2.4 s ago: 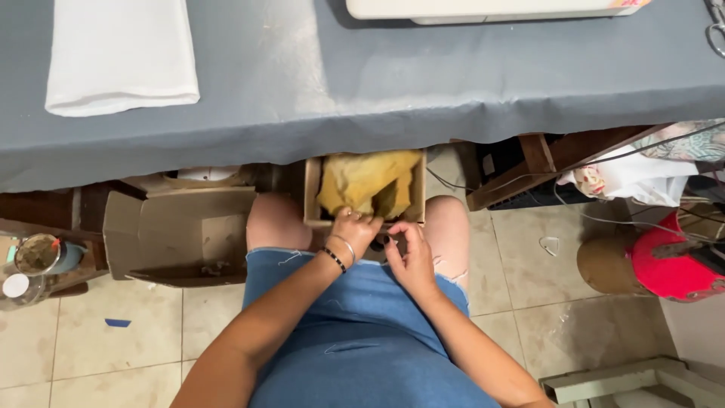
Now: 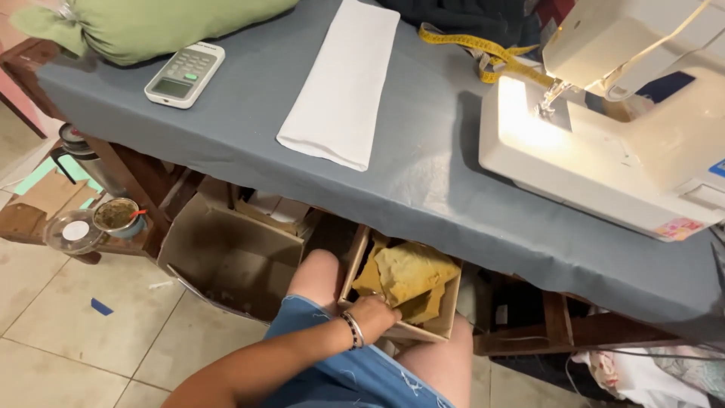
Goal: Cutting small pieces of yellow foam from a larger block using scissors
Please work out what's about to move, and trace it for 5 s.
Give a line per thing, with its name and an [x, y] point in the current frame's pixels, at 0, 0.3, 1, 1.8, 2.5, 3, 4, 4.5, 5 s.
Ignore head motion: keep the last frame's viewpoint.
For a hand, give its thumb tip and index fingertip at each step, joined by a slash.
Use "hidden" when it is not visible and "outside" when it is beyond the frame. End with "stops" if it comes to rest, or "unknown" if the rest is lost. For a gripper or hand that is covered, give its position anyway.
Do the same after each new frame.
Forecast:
yellow foam block: [413, 270] [413, 270] [406, 262] [404, 305] [356, 297] [168, 285] [164, 288] [172, 289] [177, 291]
metal scissors: hidden [716, 396] [478, 357] [468, 337] [423, 316] [248, 292] [234, 298] stops
left hand: [377, 318]/[387, 317] [378, 280]/[386, 274] [385, 245]/[379, 250] [392, 335]/[394, 334] [363, 332]/[364, 318] [198, 307]/[182, 296] [181, 299]/[177, 299] [188, 303]/[186, 301] [196, 304]/[192, 302]

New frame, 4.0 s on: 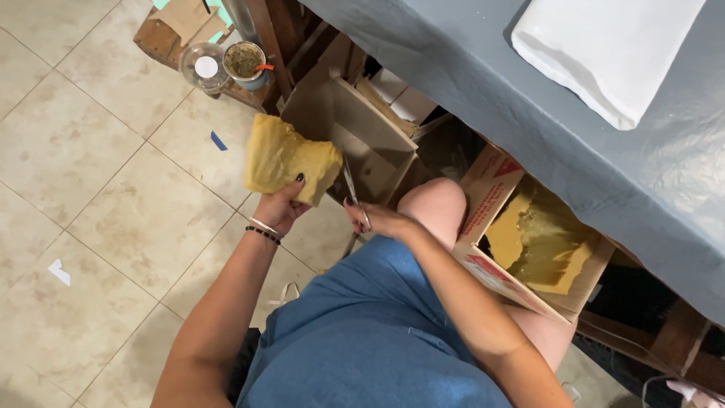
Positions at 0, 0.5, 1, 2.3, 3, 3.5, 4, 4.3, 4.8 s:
left hand: [304, 177]/[297, 173] [306, 181]/[304, 176] [312, 183]/[308, 177] [302, 185]/[287, 174] [308, 189]/[297, 180] [304, 183]/[298, 177] [310, 187]/[302, 181] [322, 182]/[316, 177] [311, 188]/[305, 182]
right hand: [343, 203]/[353, 225] [342, 206]/[352, 225] [343, 201]/[353, 219] [341, 204]/[356, 219] [341, 207]/[358, 218] [342, 209]/[352, 225] [337, 219]/[345, 222] [342, 204]/[352, 219] [345, 205]/[358, 221]

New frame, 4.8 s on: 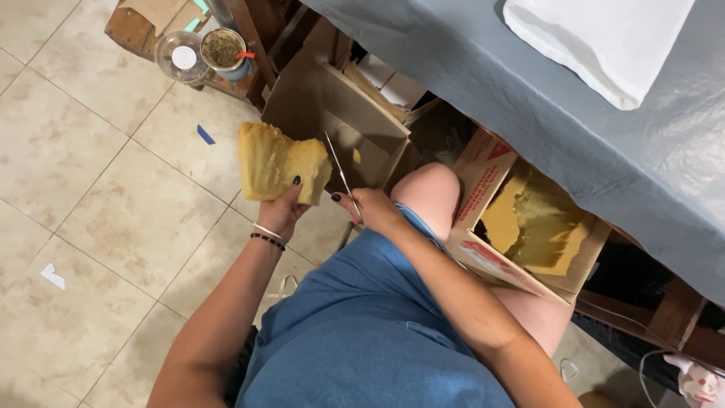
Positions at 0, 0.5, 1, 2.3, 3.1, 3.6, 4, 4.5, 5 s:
left hand: [300, 182]/[294, 176] [311, 182]/[292, 166] [299, 178]/[285, 168] [299, 180]/[288, 174] [311, 176]/[298, 167] [301, 184]/[293, 171] [309, 185]/[300, 174] [310, 182]/[300, 169] [312, 175]/[305, 167]
right hand: [336, 199]/[350, 215] [328, 204]/[351, 212] [334, 202]/[353, 218] [331, 204]/[341, 207] [337, 199]/[352, 213] [328, 213]/[337, 215] [334, 200]/[345, 214] [328, 210]/[339, 217] [334, 197]/[349, 213]

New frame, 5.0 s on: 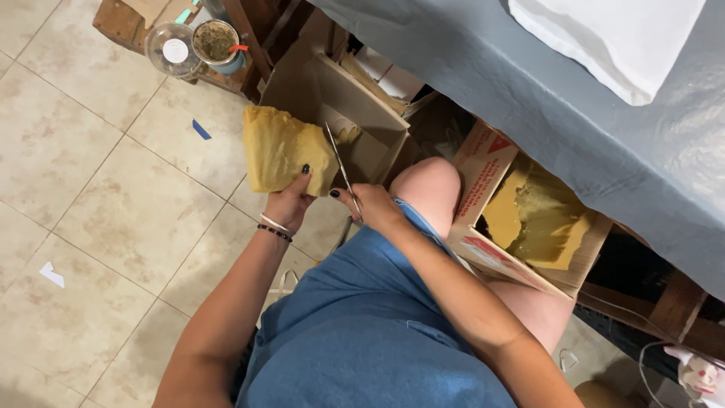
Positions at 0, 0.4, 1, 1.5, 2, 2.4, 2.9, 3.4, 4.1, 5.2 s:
yellow foam block: [287, 152] [284, 154] [291, 155] [293, 154] [298, 152] [290, 168] [293, 177] [282, 178] [294, 179] [290, 176]
metal scissors: [343, 172] [335, 186] [341, 176] [342, 185] [351, 170] [341, 178] stops
left hand: [308, 171]/[301, 163] [298, 182]/[291, 165] [311, 183]/[305, 167] [313, 188]/[305, 167] [312, 172]/[306, 159] [289, 184]/[284, 165] [300, 188]/[293, 169] [276, 171]/[268, 156] [286, 167]/[284, 162] [285, 166]/[281, 156]
right hand: [331, 194]/[347, 210] [326, 212]/[340, 215] [332, 196]/[347, 212] [326, 203]/[341, 210] [337, 184]/[350, 206] [338, 209]/[351, 202] [338, 197]/[353, 203] stops

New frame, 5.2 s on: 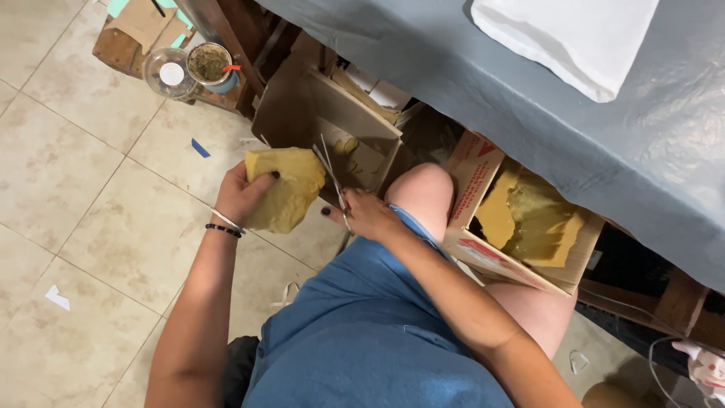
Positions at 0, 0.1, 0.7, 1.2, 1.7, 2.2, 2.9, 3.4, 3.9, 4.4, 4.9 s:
yellow foam block: [284, 187] [283, 185] [292, 182] [284, 185] [292, 187] [280, 184] [286, 185] [287, 190] [292, 188] [295, 201] [307, 195]
metal scissors: [335, 185] [331, 188] [336, 184] [339, 179] [336, 186] [335, 190] [335, 189] [329, 189] [335, 187] [358, 172] [365, 167]
left hand: [279, 177]/[275, 168] [278, 173]/[275, 166] [289, 170]/[289, 163] [279, 175]/[277, 166] [286, 175]/[287, 169] [272, 169]/[273, 163] [279, 171]/[280, 166] [286, 180]/[287, 168] [292, 179]/[294, 168] [285, 199]/[290, 179] [331, 243]/[303, 182]
right hand: [327, 208]/[343, 210] [330, 221]/[345, 211] [331, 204]/[348, 212] [335, 201]/[345, 209] [332, 209]/[344, 210] [327, 214]/[343, 213] [330, 209]/[345, 216] [334, 223]/[349, 212] [330, 207]/[351, 215] [330, 211]/[332, 181] [338, 187]/[342, 192]

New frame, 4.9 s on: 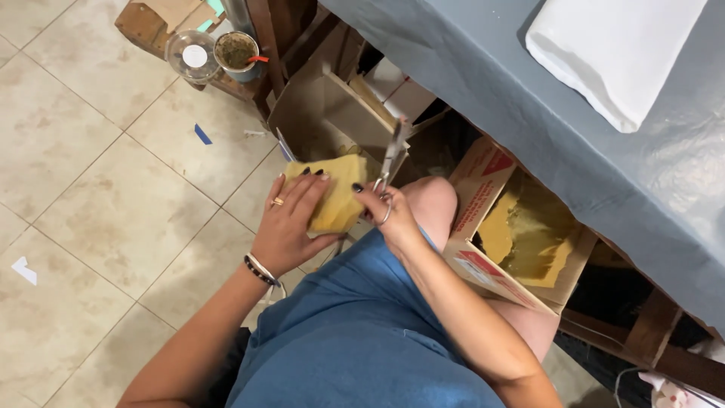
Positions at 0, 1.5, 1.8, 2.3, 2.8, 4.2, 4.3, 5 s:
yellow foam block: [328, 193] [312, 188] [307, 185] [318, 195] [312, 193] stops
metal scissors: [385, 173] [356, 192] [352, 184] [357, 192] [355, 185] [354, 194] stops
left hand: [347, 242]/[332, 179] [313, 166]/[312, 164] [307, 161]/[307, 162] [325, 179]/[320, 172] [315, 172]/[313, 171] [318, 168]/[314, 164] stops
right hand: [357, 189]/[360, 194] [353, 217]/[357, 229] [349, 213]/[362, 229] [349, 220]/[375, 216] [351, 212]/[370, 220] [346, 221]/[369, 224] [347, 218]/[369, 225] [340, 222]/[355, 229]

